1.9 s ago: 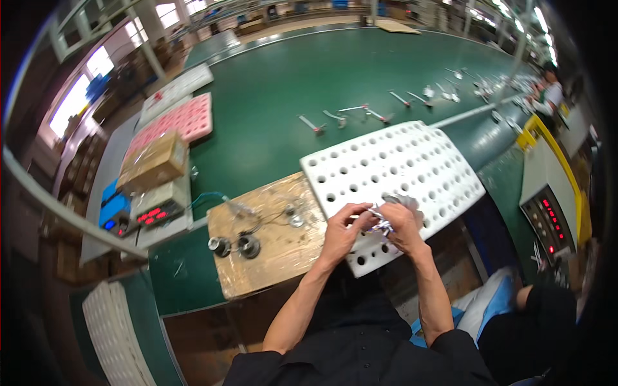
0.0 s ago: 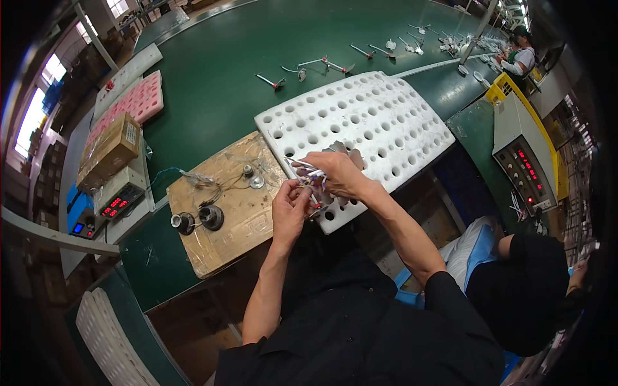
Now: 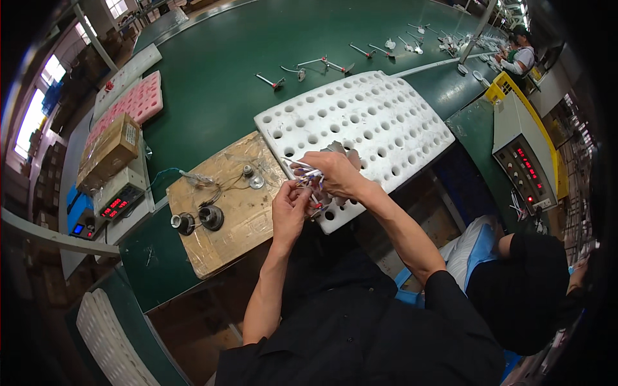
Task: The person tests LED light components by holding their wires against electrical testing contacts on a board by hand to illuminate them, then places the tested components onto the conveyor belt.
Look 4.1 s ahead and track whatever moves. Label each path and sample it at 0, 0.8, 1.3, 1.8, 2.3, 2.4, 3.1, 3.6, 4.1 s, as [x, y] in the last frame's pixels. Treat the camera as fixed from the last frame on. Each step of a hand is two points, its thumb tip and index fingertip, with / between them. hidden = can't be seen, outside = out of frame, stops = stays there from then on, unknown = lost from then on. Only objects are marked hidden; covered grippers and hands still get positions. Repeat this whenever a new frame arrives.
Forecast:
bunch of wired LED components: [323, 170] [300, 173] [300, 173] [299, 156] [305, 162] [299, 165] [278, 162] [270, 165] [282, 158]
LED board with white wire: [311, 193] [270, 184] [276, 185] [283, 186] [283, 197] [284, 197] [282, 196] [272, 195] [278, 191]
left hand: [309, 190]/[307, 184] [266, 176]/[267, 176] [272, 180]/[273, 183] [293, 203]/[279, 180] [273, 209]/[264, 198] [273, 211]/[266, 201] [266, 210]/[266, 202] [265, 214]/[256, 206] [264, 215]/[258, 209]
right hand: [313, 181]/[301, 169] [294, 188]/[290, 180] [294, 188]/[290, 175] [288, 161]/[288, 150] [301, 169]/[297, 164] [297, 171]/[292, 167] [273, 175]/[278, 168] [272, 174]/[274, 168] [276, 167]/[279, 166]

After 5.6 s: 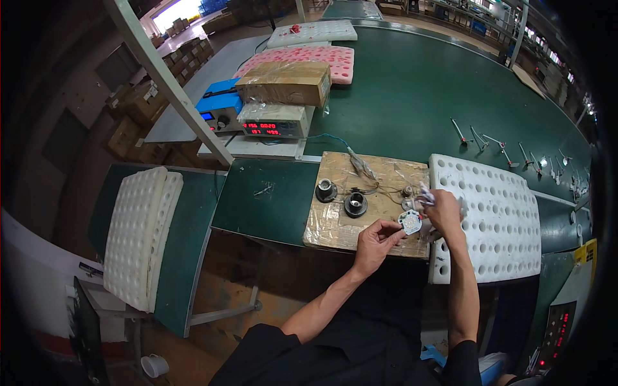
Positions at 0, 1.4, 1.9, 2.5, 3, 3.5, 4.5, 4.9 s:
bunch of wired LED components: [433, 201] [462, 227] [462, 227] [455, 219] [450, 220] [444, 226] stops
LED board with white wire: [411, 221] [438, 127] stops
LED board with white wire: hidden [445, 229] [430, 213] [430, 223] [424, 248] [433, 257] [434, 261] [433, 262]
left hand: [401, 232]/[400, 225] [445, 233]/[445, 227] [434, 215]/[432, 215] [427, 225]/[426, 222] [428, 240]/[429, 242] [424, 203]/[425, 202] [420, 208]/[421, 213] [418, 216]/[418, 219]
right hand: [431, 205]/[430, 203] [449, 221]/[451, 219] [452, 219]/[451, 220] [443, 209]/[443, 210] [443, 210]/[441, 214] [431, 221]/[431, 228] [431, 221]/[433, 235] [429, 221]/[428, 232]

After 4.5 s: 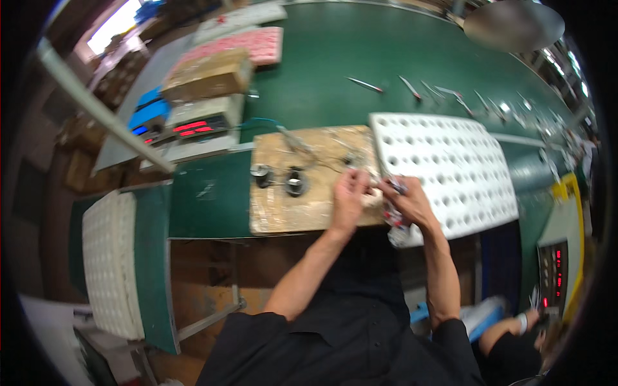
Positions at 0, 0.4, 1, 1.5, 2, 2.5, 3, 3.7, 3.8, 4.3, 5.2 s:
bunch of wired LED components: [397, 190] [395, 190] [391, 171] [384, 165] [368, 165] [379, 166] [371, 164] stops
LED board with white wire: [394, 225] [390, 227] [371, 210] [367, 206] [363, 198] [357, 196] [363, 193] stops
left hand: [365, 173]/[368, 177] [365, 181]/[367, 185] [373, 217]/[363, 195] [358, 211]/[352, 202] [359, 213]/[352, 202] [348, 214]/[349, 209] [348, 208]/[344, 202] [347, 208]/[345, 206] [347, 208]/[345, 207] [344, 211]/[344, 213] [342, 211]/[342, 216]
right hand: [381, 184]/[387, 198] [379, 185]/[380, 196] [381, 166]/[379, 166] [376, 168]/[379, 167] [367, 172]/[374, 170] [373, 170]/[379, 169] [375, 165]/[376, 165] stops

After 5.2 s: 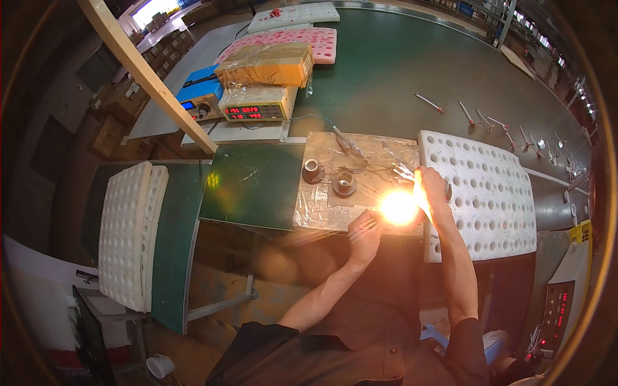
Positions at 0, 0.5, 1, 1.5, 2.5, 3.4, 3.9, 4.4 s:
bunch of wired LED components: [410, 177] [434, 184] [463, 203] [466, 204] [429, 205] [432, 184] [418, 185] [412, 178]
LED board with white wire: [400, 206] [393, 195] [434, 123] stops
LED board with white wire: hidden hidden [413, 205] [395, 201] [405, 244] [396, 215] [394, 214] [390, 207]
left hand: [383, 219]/[382, 224] [383, 206]/[381, 203] [442, 206]/[442, 199] [428, 205]/[424, 211] [407, 185]/[406, 185] [398, 223]/[389, 208] [395, 225]/[396, 217] [388, 216]/[389, 209]
right hand: [419, 180]/[419, 181] [424, 176]/[428, 190] [457, 183]/[449, 192] [452, 189]/[451, 193] [414, 201]/[414, 206] [424, 183]/[426, 183] [416, 191]/[419, 188] [413, 187]/[417, 184]

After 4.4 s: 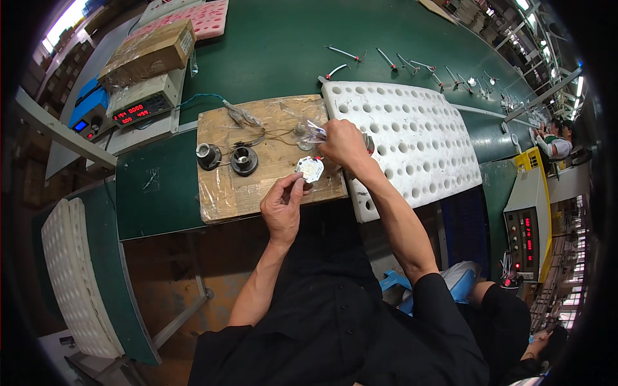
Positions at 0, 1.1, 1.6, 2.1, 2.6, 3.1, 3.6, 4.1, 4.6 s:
bunch of wired LED components: [323, 135] [325, 133] [324, 131] [324, 133] [387, 152] [398, 157] [380, 157] [358, 156] [342, 153]
LED board with white wire: [311, 168] [310, 158] [310, 158] [308, 159] [277, 50] [305, 50] stops
LED board with white wire: hidden hidden hidden hidden hidden hidden [361, 174] [319, 177] [329, 196]
left hand: [302, 184]/[301, 175] [296, 180]/[294, 180] [295, 184]/[296, 180] [297, 178]/[298, 176] [287, 82]/[279, 75] [379, 183]/[381, 171] [347, 179]/[351, 175] [310, 187]/[318, 185] [321, 192]/[325, 197]
right hand: [326, 144]/[330, 140] [337, 136]/[336, 136] [335, 138]/[335, 139] [329, 138]/[332, 139] [377, 129]/[373, 139] [386, 140]/[384, 139] [365, 141]/[379, 126] [344, 146]/[343, 144] [330, 146]/[335, 150]

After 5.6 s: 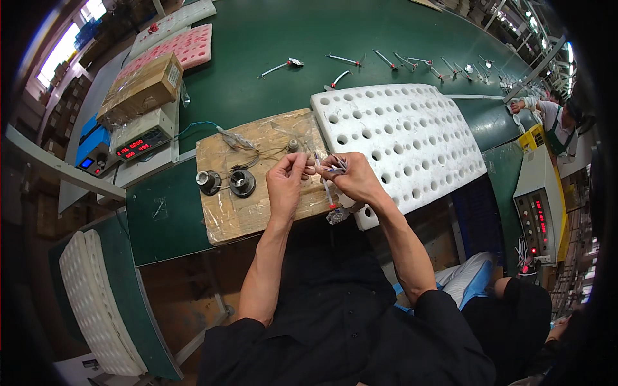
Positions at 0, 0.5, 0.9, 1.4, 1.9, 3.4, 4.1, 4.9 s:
bunch of wired LED components: [339, 170] [338, 172] [337, 161] [331, 151] [321, 148] [325, 145] [325, 143] [385, 155]
LED board with white wire: [334, 207] [333, 209] [326, 201] [318, 194] [314, 191] [310, 182] [312, 181] [311, 86]
left hand: [307, 156]/[311, 156] [306, 157]/[309, 158] [309, 174]/[316, 173] [315, 211]/[304, 197] [304, 205]/[305, 198] [300, 202]/[297, 197] [302, 201]/[302, 200] [306, 132]/[301, 118]
right hand: [323, 171]/[326, 174] [320, 174]/[323, 174] [318, 160]/[322, 162] [327, 150]/[325, 148] [324, 155]/[328, 152] [331, 147]/[333, 141] [329, 146]/[333, 141] [374, 131]/[370, 141]

